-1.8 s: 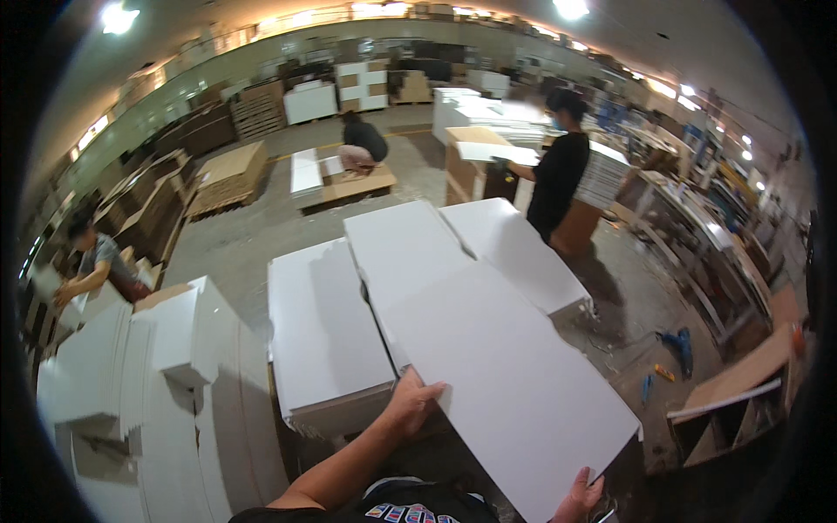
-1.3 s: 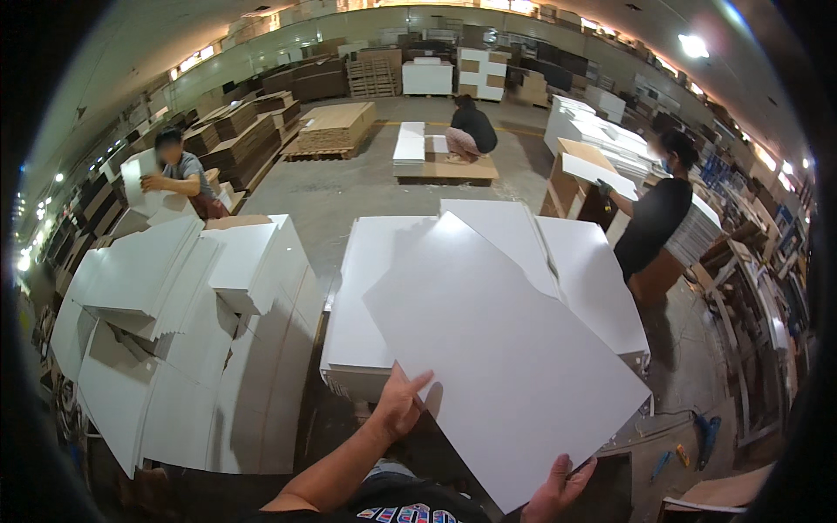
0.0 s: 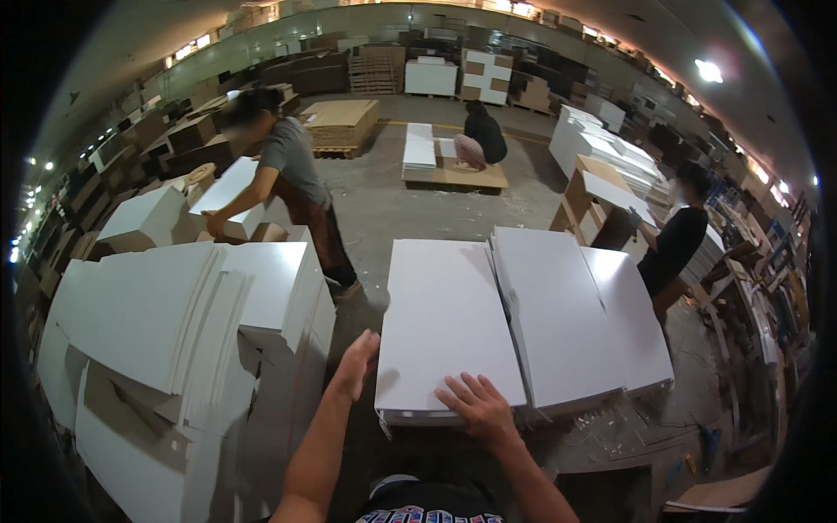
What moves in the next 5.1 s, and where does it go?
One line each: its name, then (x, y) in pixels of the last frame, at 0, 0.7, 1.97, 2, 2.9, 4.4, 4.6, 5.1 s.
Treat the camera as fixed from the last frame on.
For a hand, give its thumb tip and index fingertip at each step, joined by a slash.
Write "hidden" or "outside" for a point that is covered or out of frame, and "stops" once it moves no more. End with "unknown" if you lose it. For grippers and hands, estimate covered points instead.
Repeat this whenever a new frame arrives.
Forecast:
white notched panel: (445, 320) (418, 368) (418, 368) (418, 368) hidden hidden hidden hidden
white notched panel: (131, 447) (131, 447) (199, 520) (208, 521) outside outside outside outside
left hand: (377, 339)/(381, 338) (399, 427)/(366, 402) outside outside outside outside outside outside
right hand: (459, 406)/(443, 391) (476, 416)/(462, 391) outside/(275, 513) outside/(286, 512) outside outside outside outside

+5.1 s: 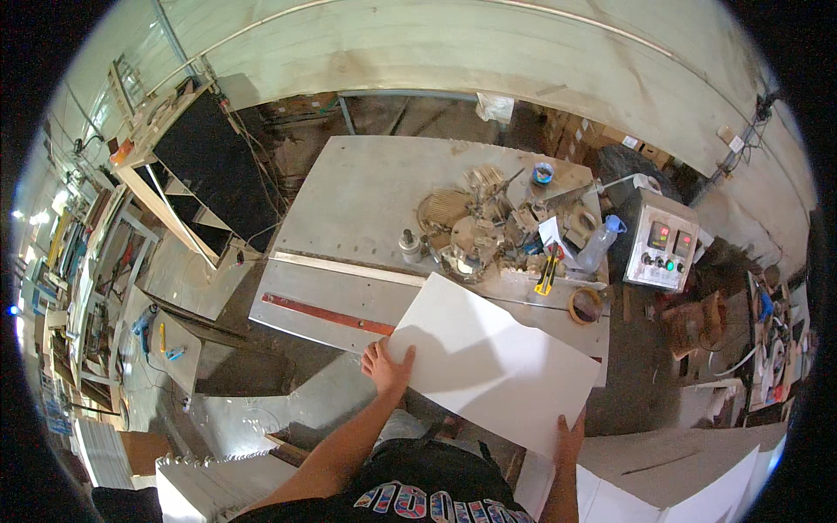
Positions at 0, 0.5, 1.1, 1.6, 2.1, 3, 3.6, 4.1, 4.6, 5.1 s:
white notched panel: (490, 366) (483, 361) (435, 340) (402, 320) (389, 313) (346, 293) (320, 288) (295, 277) (243, 368) (226, 493)
left hand: (413, 351)/(385, 339) (401, 346)/(373, 337) (356, 315)/(337, 310) (337, 300)/(308, 289) (392, 331)/(366, 315) (332, 303)/(305, 288) (270, 278)/(248, 280) (254, 307)/(243, 322) (219, 435)/(215, 450) outside
right hand: (560, 419)/(580, 404) (555, 410)/(576, 393) (511, 403)/(541, 393) (476, 394)/(505, 383) (440, 406)/(479, 374) (394, 387)/(423, 346) (384, 366)/(397, 324) (392, 305)/(399, 280) (331, 290)/(337, 279) (236, 375)/(222, 359)

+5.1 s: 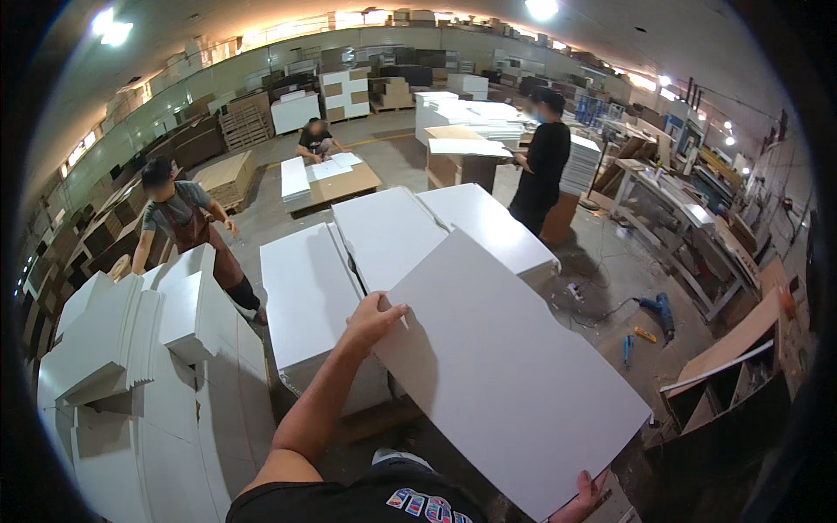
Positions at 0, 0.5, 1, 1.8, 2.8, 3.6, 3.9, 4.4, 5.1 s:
white notched panel: (504, 373) (443, 291) (367, 240) (296, 279) (306, 287) (298, 282) (293, 295) stops
left hand: (406, 308)/(394, 302) (348, 235)/(343, 236) (339, 283)/(324, 276) (273, 301)/(272, 292) (282, 296)/(272, 293) (286, 356)/(275, 347) (251, 437)/(241, 432) outside outside
right hand: (580, 477)/(601, 462) (538, 390)/(552, 380) (441, 311)/(448, 288) (332, 337)/(338, 334) (339, 359)/(350, 358) (341, 350)/(341, 355) (325, 382)/(336, 381) (200, 429)/(189, 419) (150, 444)/(134, 412)

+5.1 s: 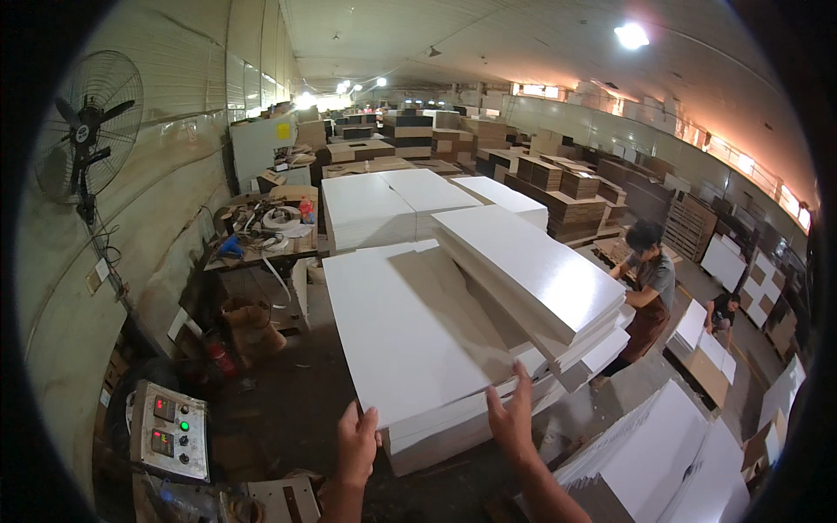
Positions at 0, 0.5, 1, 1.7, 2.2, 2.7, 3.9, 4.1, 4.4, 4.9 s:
white notched panel: (416, 327) (443, 408) outside outside outside outside outside outside outside outside
left hand: (374, 408)/(379, 409) (470, 508)/(464, 498) outside unknown
right hand: (493, 392)/(520, 366) (510, 489)/(500, 466) outside outside outside outside outside/(386, 518) (387, 509)/(372, 494) outside/(342, 505) outside

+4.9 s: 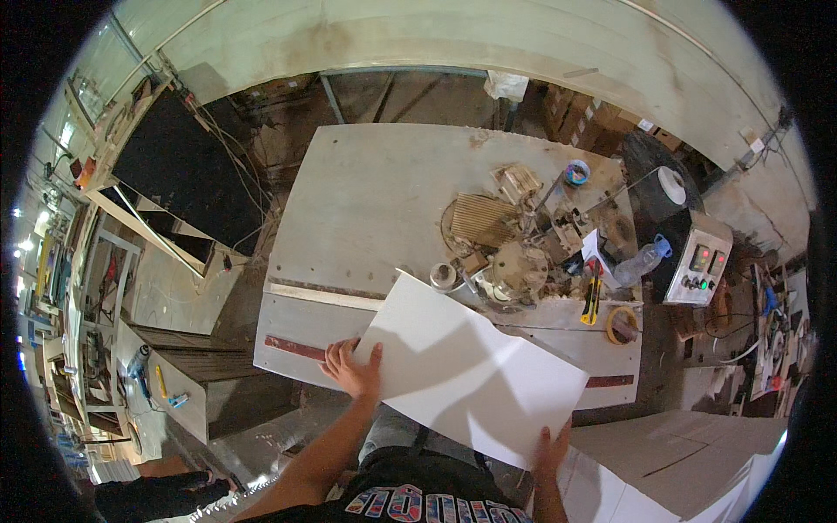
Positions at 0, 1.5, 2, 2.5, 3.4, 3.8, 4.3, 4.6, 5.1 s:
white notched panel: (468, 371) (382, 333) (356, 322) (332, 318) (421, 298) (425, 320) (374, 358) (373, 343) (359, 348)
left hand: (380, 348)/(354, 342) (383, 356)/(351, 338) (303, 314)/(273, 302) (263, 294)/(242, 297) (256, 262)/(255, 260) (229, 254)/(238, 249) (217, 285)/(245, 281) (218, 287)/(246, 279) (226, 286)/(250, 277)
right hand: (543, 427)/(570, 413) (435, 432)/(462, 387) (410, 408)/(425, 366) (392, 401)/(400, 355) (509, 309)/(491, 298) (519, 326)/(506, 315) (613, 356)/(616, 345) (341, 317)/(361, 271) (282, 308)/(307, 258)

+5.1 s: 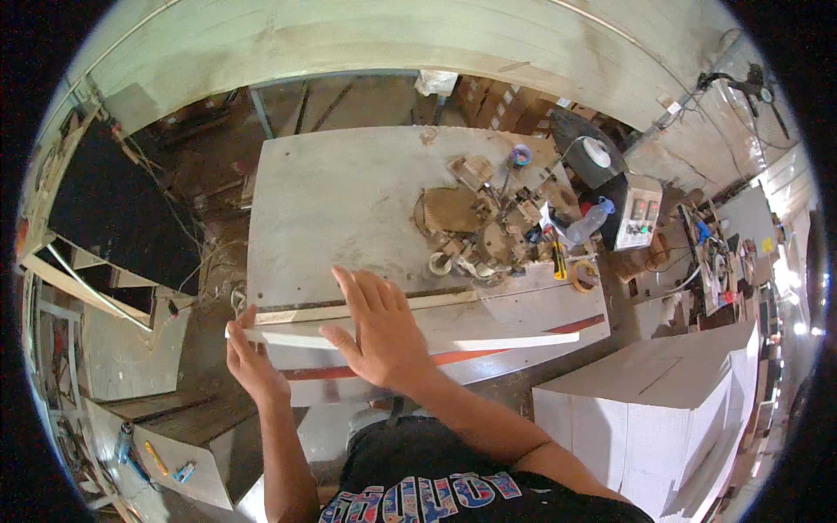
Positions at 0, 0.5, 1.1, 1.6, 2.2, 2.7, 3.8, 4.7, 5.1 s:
white notched panel: (405, 345) (415, 348) (426, 346) (414, 346) (384, 332) (403, 503) outside outside outside
left hand: (229, 325)/(249, 309) (274, 323)/(250, 310) (278, 316)/(260, 304) (306, 340)/(286, 319) (317, 420)/(281, 421) outside outside outside outside
right hand: (327, 328)/(344, 269) (443, 320)/(462, 283) (565, 298)/(568, 285) (548, 326)/(526, 329) (493, 274)/(489, 279) (432, 330)/(412, 314) outside outside outside

